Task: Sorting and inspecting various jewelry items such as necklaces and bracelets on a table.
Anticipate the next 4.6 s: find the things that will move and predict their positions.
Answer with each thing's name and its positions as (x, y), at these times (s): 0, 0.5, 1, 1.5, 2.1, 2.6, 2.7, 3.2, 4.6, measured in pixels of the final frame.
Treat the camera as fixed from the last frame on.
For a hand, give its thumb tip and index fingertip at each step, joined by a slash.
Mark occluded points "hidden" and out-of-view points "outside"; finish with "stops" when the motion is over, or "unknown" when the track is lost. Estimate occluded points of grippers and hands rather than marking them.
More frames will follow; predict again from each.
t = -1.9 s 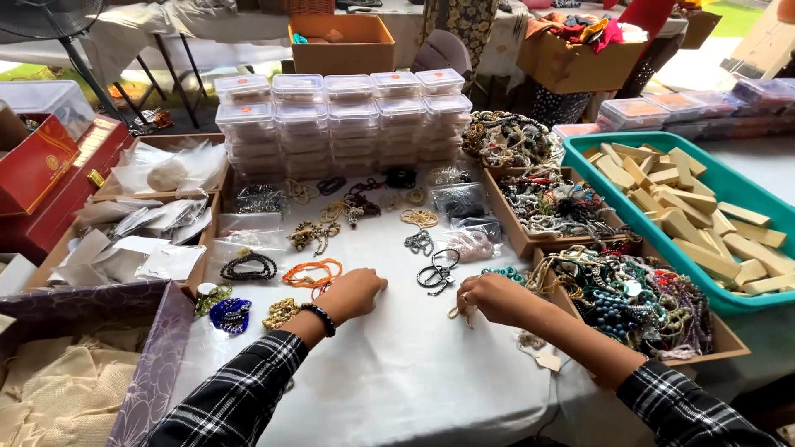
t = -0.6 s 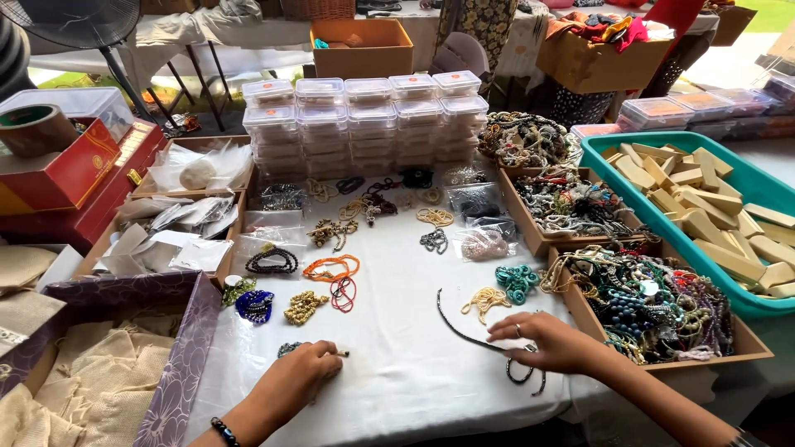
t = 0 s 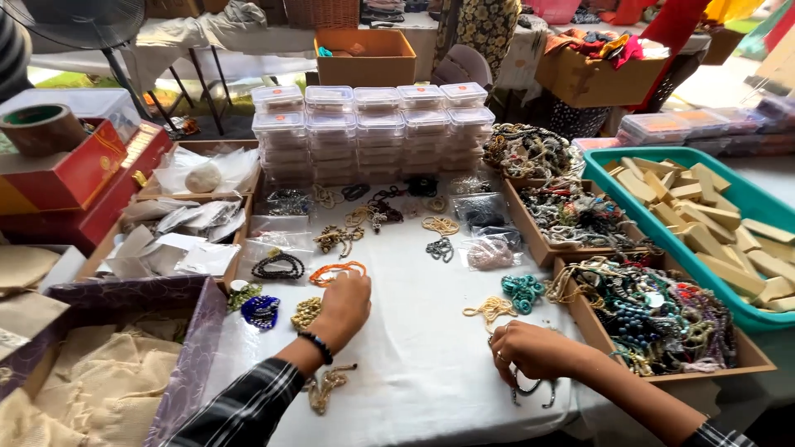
black bead necklace with tag: (527, 380) (544, 355) stops
thin red bead necklace: (376, 299) (376, 299) (385, 295) (486, 272) stops
orange bead necklace: (335, 272) (368, 263) (333, 272) (343, 260) stops
black and amber bead strand: hidden hidden hidden hidden hidden hidden hidden (567, 144) (417, 258)
left hand: (369, 303)/(364, 294) (366, 263)/(369, 265) (375, 251)/(373, 252) (406, 263)/(402, 265) (415, 262)/(411, 261) (426, 271)/(423, 265) (427, 272)/(424, 265) (430, 269)/(431, 266) (373, 243)/(377, 239)
right hand: (512, 363)/(509, 383) (469, 254)/(457, 247) (373, 329)/(364, 323) (487, 280)/(473, 274) (577, 214)/(576, 195) (561, 215)/(567, 210) (569, 212)/(564, 208) (582, 89)/(584, 87) (460, 232)/(454, 223)

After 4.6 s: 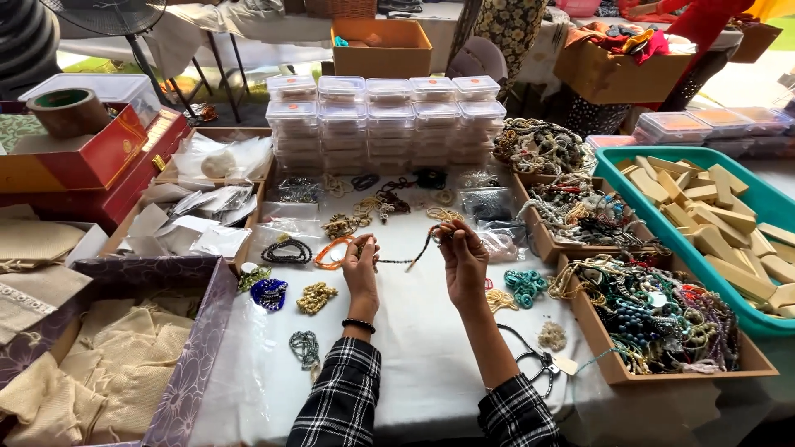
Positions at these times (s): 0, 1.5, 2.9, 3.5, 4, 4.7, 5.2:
black and amber bead strand: (412, 257) (388, 270) (419, 279) (424, 271) (427, 274) (447, 286) (435, 275)
left hand: (369, 239)/(373, 235) (342, 229)/(355, 235) (433, 260)/(431, 248) (412, 248)/(413, 240) (427, 252)/(428, 248) (447, 284)/(465, 283) (418, 251)/(447, 272)
right hand: (458, 233)/(452, 223) (406, 290)/(401, 282) (438, 245)/(442, 233) (449, 239)/(452, 230) (442, 243)/(445, 232) (465, 229)/(471, 222) (455, 232)/(461, 227)

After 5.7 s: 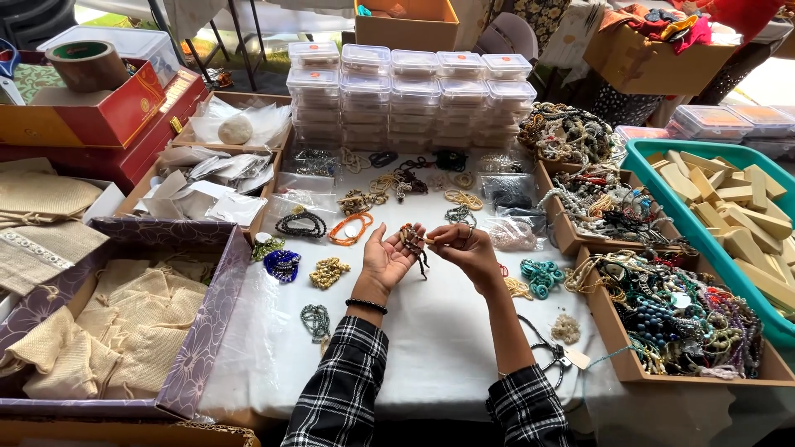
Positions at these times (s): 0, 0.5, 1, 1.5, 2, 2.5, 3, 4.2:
black and amber bead strand: (416, 245) (409, 245) (416, 247) (472, 235) (451, 236) (464, 237) (465, 237) (458, 237)
olive green bead strand: (376, 251) (376, 251) (376, 251) (376, 251) (376, 251) (376, 251) hidden (412, 248)
left hand: (383, 225)/(413, 226) (392, 218)/(401, 217) (387, 221)/(394, 215) (405, 241)/(401, 240) (396, 253)/(379, 240) (411, 250)/(400, 233) (412, 251)/(406, 241) (409, 233)/(416, 230)
right hand: (438, 246)/(438, 240) (410, 266)/(412, 226) (424, 248)/(422, 225) (473, 221)/(469, 216) (466, 223)/(460, 219) (482, 227)/(479, 229) (483, 228)/(478, 228) (494, 221)/(476, 228)

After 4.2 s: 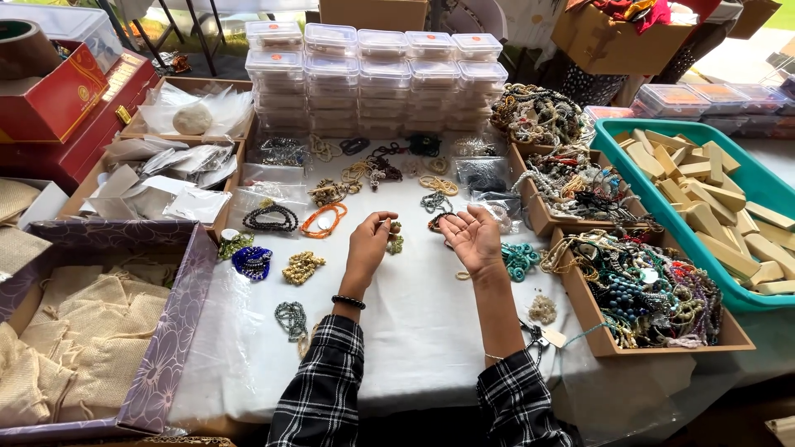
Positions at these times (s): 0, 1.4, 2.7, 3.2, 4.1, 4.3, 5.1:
black bead necklace with tag: (533, 338) (533, 338) (533, 338) (533, 338) (533, 338) (533, 338) (520, 324)
olive green bead strand: (394, 238) (442, 209) (418, 238) (409, 250) (470, 297) (471, 300) (467, 331)
left hand: (389, 222)/(397, 218) (427, 230)/(438, 249) (403, 233)/(421, 227) (396, 230)/(412, 225) (478, 264)/(475, 297) (480, 267)/(478, 300) (484, 270)/(491, 307)
right hand: (474, 205)/(456, 214) (469, 209)/(463, 194) (430, 220)/(426, 219) (425, 223)/(426, 223) (515, 331)/(512, 325) (502, 342)/(498, 326) (512, 338)/(508, 326)

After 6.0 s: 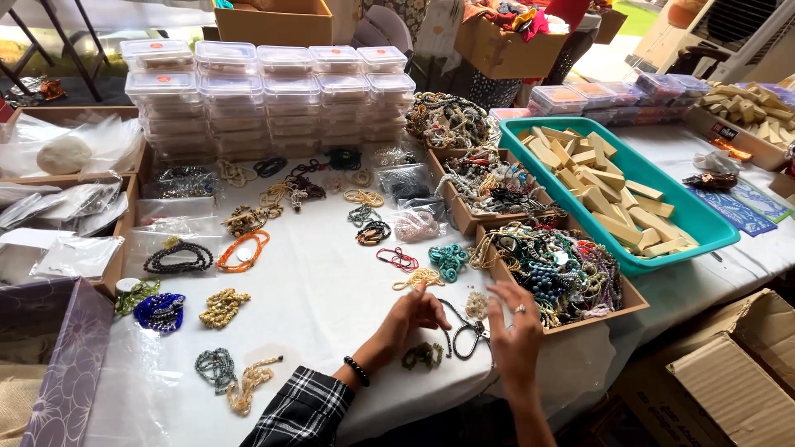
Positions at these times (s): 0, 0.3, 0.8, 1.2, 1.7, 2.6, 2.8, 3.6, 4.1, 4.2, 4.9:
long cream bead necklace: hidden hidden hidden (489, 131) (340, 313) stops
dark red bead strand: hidden hidden hidden (504, 135) (377, 286) (356, 265) (337, 261) (326, 284) stops
silver multi-strand necklace: hidden hidden hidden hidden hidden (474, 106) (433, 114) (354, 223) (349, 226) (350, 229) (341, 237)
left hand: (419, 280)/(438, 318) (338, 245)/(363, 257) (275, 243)/(294, 239) (291, 237)/(312, 232) (294, 237)/(314, 226) (354, 235)/(364, 238) (320, 230)/(337, 240) (323, 239)/(319, 229) (335, 246)/(334, 239) (322, 235)/(321, 230) (272, 217)/(310, 202)
right hand: (489, 298)/(485, 286) (490, 172)/(488, 162) (498, 172)/(492, 165) (490, 75)/(491, 68) (458, 126)/(451, 121) (495, 54)/(500, 43) (458, 52)/(461, 42) (382, 183)/(373, 177) (391, 192)/(364, 181) (402, 187)/(376, 177) (358, 216)/(355, 208)

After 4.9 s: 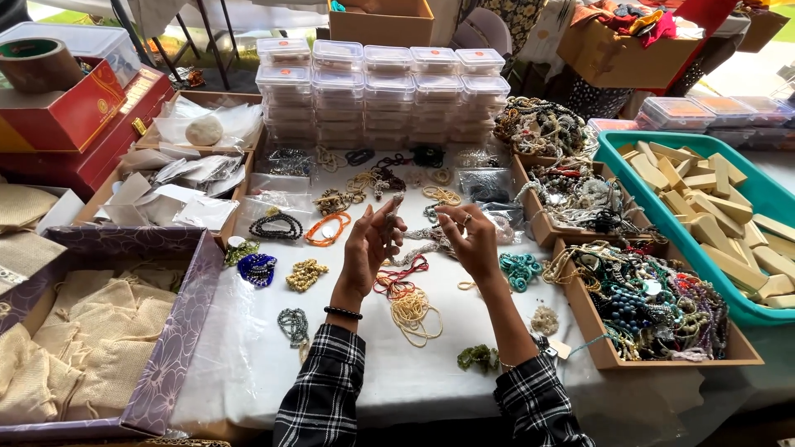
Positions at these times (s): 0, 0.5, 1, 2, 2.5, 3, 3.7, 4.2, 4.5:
silver multi-strand necklace: (422, 236) (421, 234) (421, 224) (418, 198) (406, 169) (395, 308) (401, 295) (405, 281) (413, 279)
left hand: (366, 210)/(398, 200) (389, 218)/(400, 191) (402, 216)/(384, 194) (386, 83)/(392, 74) (372, 151)/(375, 149) (383, 339)/(374, 334) (364, 216)/(373, 229) (374, 201)/(424, 228) (373, 202)/(438, 232)
right hand: (440, 218)/(438, 211) (440, 221)/(430, 224) (454, 206)/(444, 209) (450, 94)/(460, 88) (441, 170)/(450, 171) (415, 328)/(416, 322) (388, 223)/(396, 219) (407, 211)/(405, 179) (414, 203)/(415, 176)

